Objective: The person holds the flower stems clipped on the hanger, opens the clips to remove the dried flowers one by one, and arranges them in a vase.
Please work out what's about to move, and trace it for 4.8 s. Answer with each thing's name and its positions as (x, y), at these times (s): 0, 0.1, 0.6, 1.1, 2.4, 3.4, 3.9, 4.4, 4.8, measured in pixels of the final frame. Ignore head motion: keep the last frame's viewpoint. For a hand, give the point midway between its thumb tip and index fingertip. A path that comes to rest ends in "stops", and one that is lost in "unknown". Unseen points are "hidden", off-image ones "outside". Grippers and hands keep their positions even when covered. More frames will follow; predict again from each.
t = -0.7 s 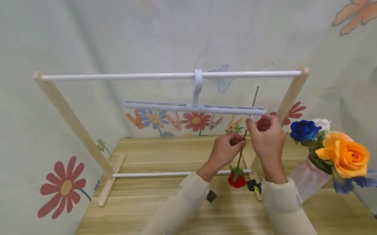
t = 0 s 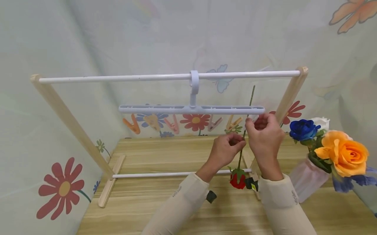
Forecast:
red rose with green stem: (239, 169) (238, 170) (230, 176) (210, 180) (185, 160) (219, 136) (276, 121) (347, 98) outside
left hand: (240, 142) (239, 142) (235, 147) (226, 153) (219, 160) (232, 159) (253, 169) (280, 174) (290, 173)
right hand: (249, 117) (249, 117) (248, 117) (245, 123) (224, 160) (242, 160) (277, 152) (322, 136) (339, 131)

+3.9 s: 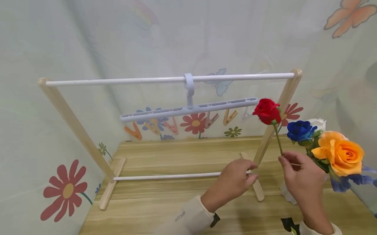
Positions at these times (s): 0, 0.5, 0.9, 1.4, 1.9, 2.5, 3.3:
red rose with green stem: (273, 122) (342, 100) (373, 92) outside outside (346, 138) (348, 150)
left hand: (253, 170) (280, 175) (289, 173) (294, 171) (296, 168) stops
right hand: (276, 153) (318, 136) (335, 131) (346, 129) (341, 135) (336, 145) (360, 146)

